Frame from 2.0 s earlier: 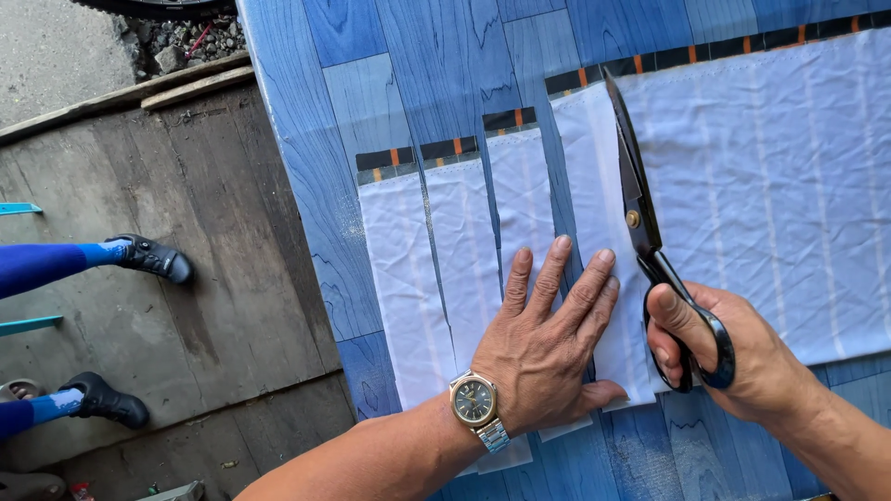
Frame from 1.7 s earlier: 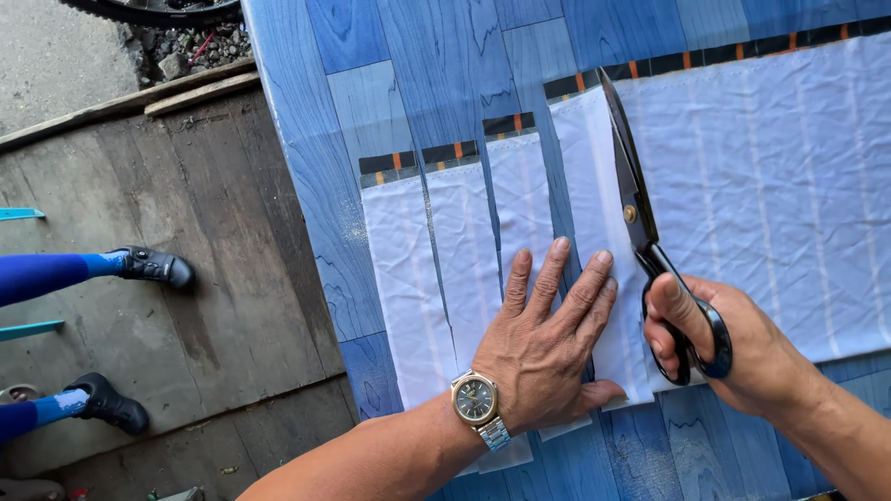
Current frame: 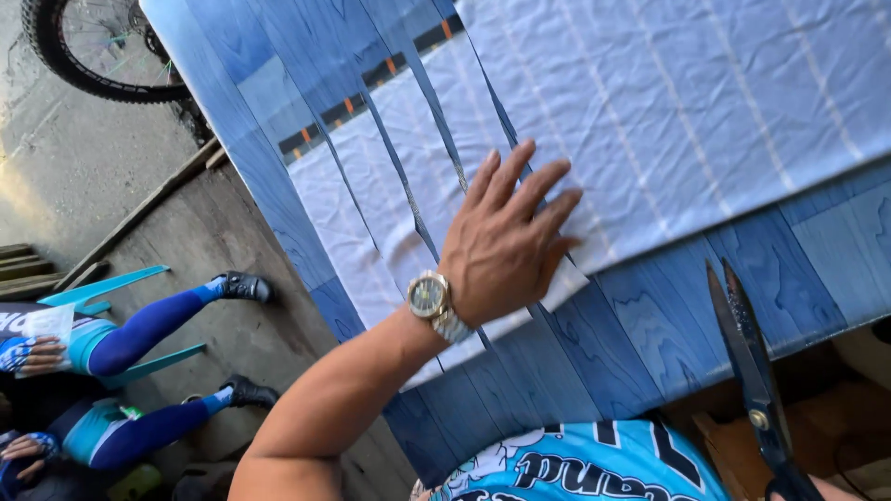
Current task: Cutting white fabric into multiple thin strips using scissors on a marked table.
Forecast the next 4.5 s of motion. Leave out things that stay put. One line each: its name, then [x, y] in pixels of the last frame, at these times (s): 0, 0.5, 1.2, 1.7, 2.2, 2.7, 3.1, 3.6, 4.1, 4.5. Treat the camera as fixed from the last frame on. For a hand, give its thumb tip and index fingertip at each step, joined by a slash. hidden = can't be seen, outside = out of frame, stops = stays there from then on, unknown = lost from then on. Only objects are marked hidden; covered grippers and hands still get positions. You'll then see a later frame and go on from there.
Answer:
large black tailor's scissors: hidden hidden [713, 405] [700, 382] [696, 375] [701, 374] [682, 337] [683, 332] [671, 306] [657, 278]
left hand: [571, 232]/[575, 190] [428, 73]/outside [604, 264]/[586, 190] [605, 270]/[584, 186] [605, 273]/[584, 184] [604, 275]/[582, 183] [603, 272]/[573, 183] [599, 270]/[565, 194] [595, 268]/[561, 197] [589, 270]/[559, 200]

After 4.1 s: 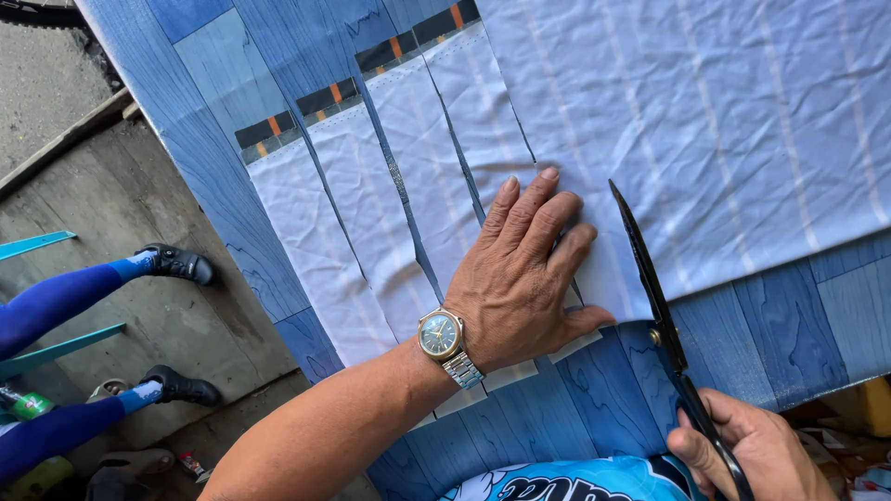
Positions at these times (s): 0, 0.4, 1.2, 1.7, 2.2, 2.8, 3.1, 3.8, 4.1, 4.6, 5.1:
large black tailor's scissors: [667, 337] [660, 312] [654, 270] [653, 248] [644, 219] [634, 181] [633, 175] [624, 135] [615, 103] [613, 99] [633, 76]
left hand: [619, 319]/[587, 232] [614, 323]/[583, 235] [608, 330]/[585, 235] [605, 334]/[587, 236] [605, 330]/[584, 237] [601, 328]/[584, 237] [601, 328]/[585, 237] [599, 328]/[586, 238] [599, 328]/[584, 238] [599, 332]/[586, 244] [617, 334]/[597, 253]
right hand: [667, 427]/[689, 455] [685, 409]/[675, 426] [682, 363]/[669, 382] [672, 339]/[673, 365] [652, 306]/[674, 343] [663, 258]/[654, 296] [652, 253]/[671, 298] [642, 207]/[663, 254] [650, 161]/[642, 217] [625, 167]/[654, 214] [688, 128]/[664, 191]

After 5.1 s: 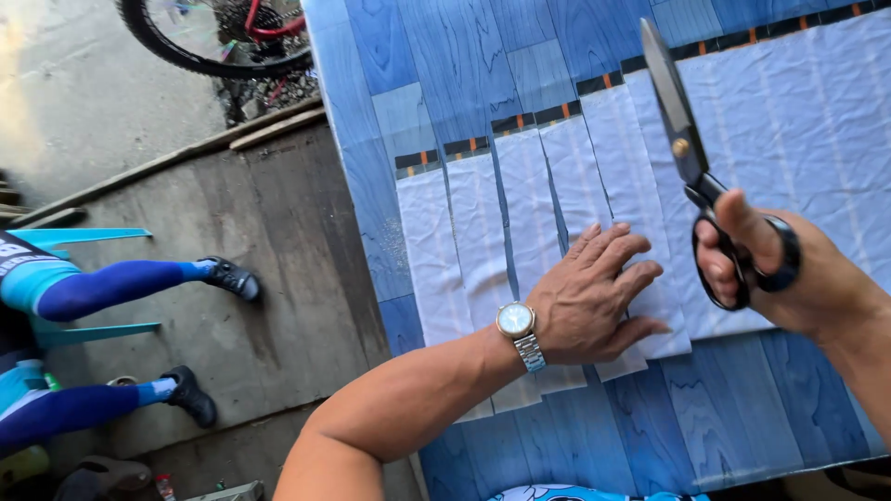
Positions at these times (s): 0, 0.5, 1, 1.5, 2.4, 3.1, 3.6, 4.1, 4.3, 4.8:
large black tailor's scissors: [689, 160] [822, 376] [841, 425] [787, 427] [753, 479] [741, 438] [744, 440] [745, 410] [742, 408] [741, 368]
left hand: [667, 331]/[655, 272] [550, 221]/[555, 169] [540, 293]/[538, 223] [670, 328]/[687, 250] [717, 314]/[715, 257] [716, 326]/[713, 253] [720, 325]/[713, 252] [716, 323]/[708, 250] [719, 321]/[706, 251] [709, 327]/[705, 251]
right hand: [727, 195]/[705, 245] [842, 485]/[792, 470] outside/[790, 496] outside outside outside outside [757, 495]/outside [743, 484]/outside [765, 449]/[748, 475]

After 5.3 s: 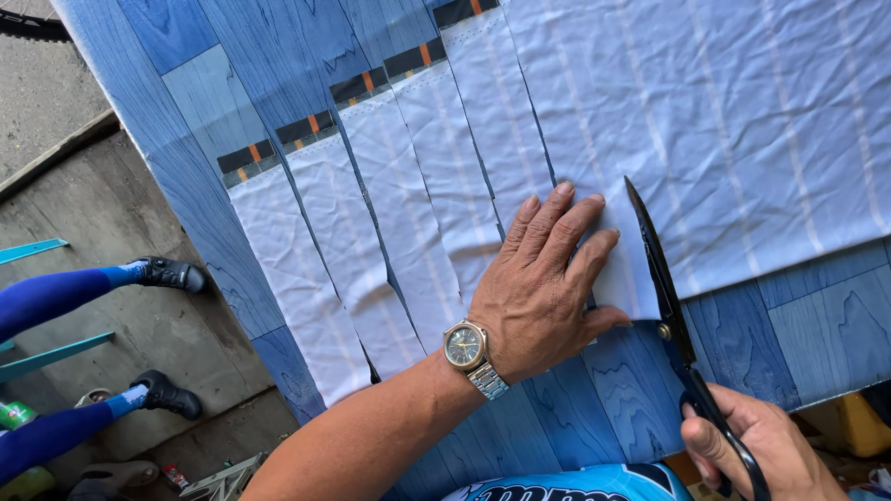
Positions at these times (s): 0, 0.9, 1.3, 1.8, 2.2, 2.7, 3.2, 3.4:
large black tailor's scissors: [675, 333] [669, 285] [662, 246] [658, 242] [657, 234] [643, 199] [632, 160] [621, 145]
right hand: [677, 418]/[692, 445] [686, 367]/[704, 403] [694, 329]/[677, 351] [669, 327]/[685, 360] [671, 316]/[690, 355] [671, 278]/[679, 316] [679, 233]/[677, 279] [675, 214]/[662, 263]

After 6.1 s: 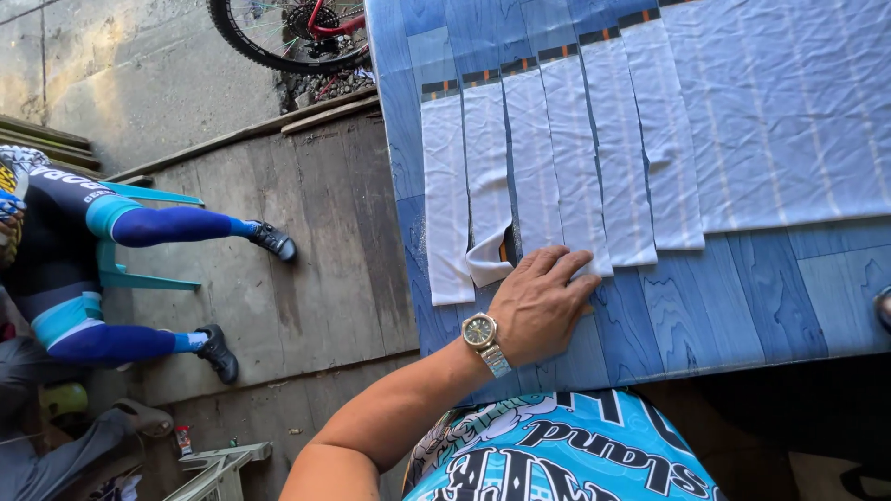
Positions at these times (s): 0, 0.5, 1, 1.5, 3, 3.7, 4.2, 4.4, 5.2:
white fabric strip with black-orange edge: [664, 136] [664, 136] [663, 135] [641, 147] [606, 156] stops
white fabric strip with black-orange edge: [620, 150] [620, 150] [620, 150] [620, 150] [602, 166] hidden hidden hidden hidden
left hand: [587, 304]/[597, 278] [659, 46]/[647, 17] [658, 19]/[648, 24] [656, 53]/[635, 56] unknown

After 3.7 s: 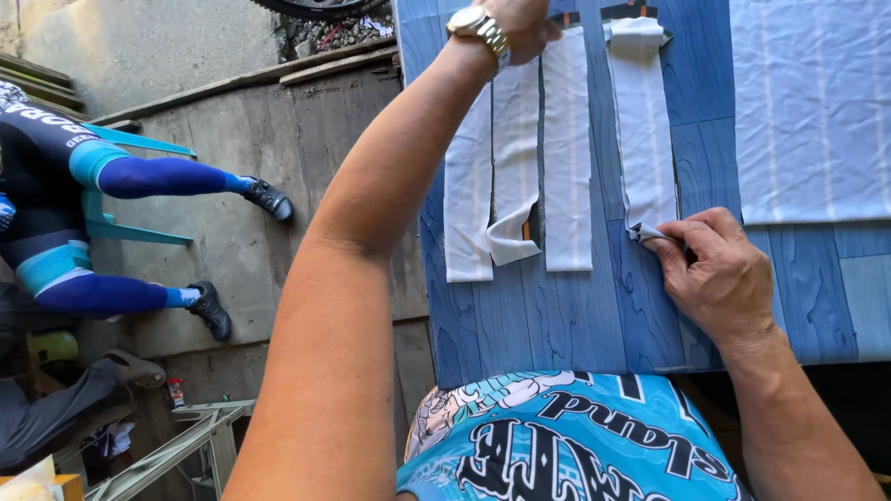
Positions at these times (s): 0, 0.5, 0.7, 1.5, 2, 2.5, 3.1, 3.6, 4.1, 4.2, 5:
large black tailor's scissors: outside outside outside outside outside outside outside [842, 381] [829, 329] [827, 318] [828, 285]
white fabric strip with black-orange edge: [643, 132] [640, 137] [641, 131] [637, 134] [640, 149] [701, 119] stops
left hand: [556, 28]/[553, 2] [619, 56]/[633, 32] [623, 53]/[626, 30] [620, 49]/[627, 27] [625, 31]/[621, 25] [753, 190]/[754, 174] [743, 5]/outside outside [781, 201]/[797, 121] [775, 207]/[794, 123] [766, 211]/[777, 129]
right hand: [649, 236]/[664, 230] [654, 242]/[660, 234] [663, 234]/[661, 236] [669, 229]/[666, 247] [634, 276]/[646, 242] outside outside [837, 480]/[797, 478] [813, 477]/[775, 462] [802, 465]/[771, 450] [789, 415]/[784, 427]

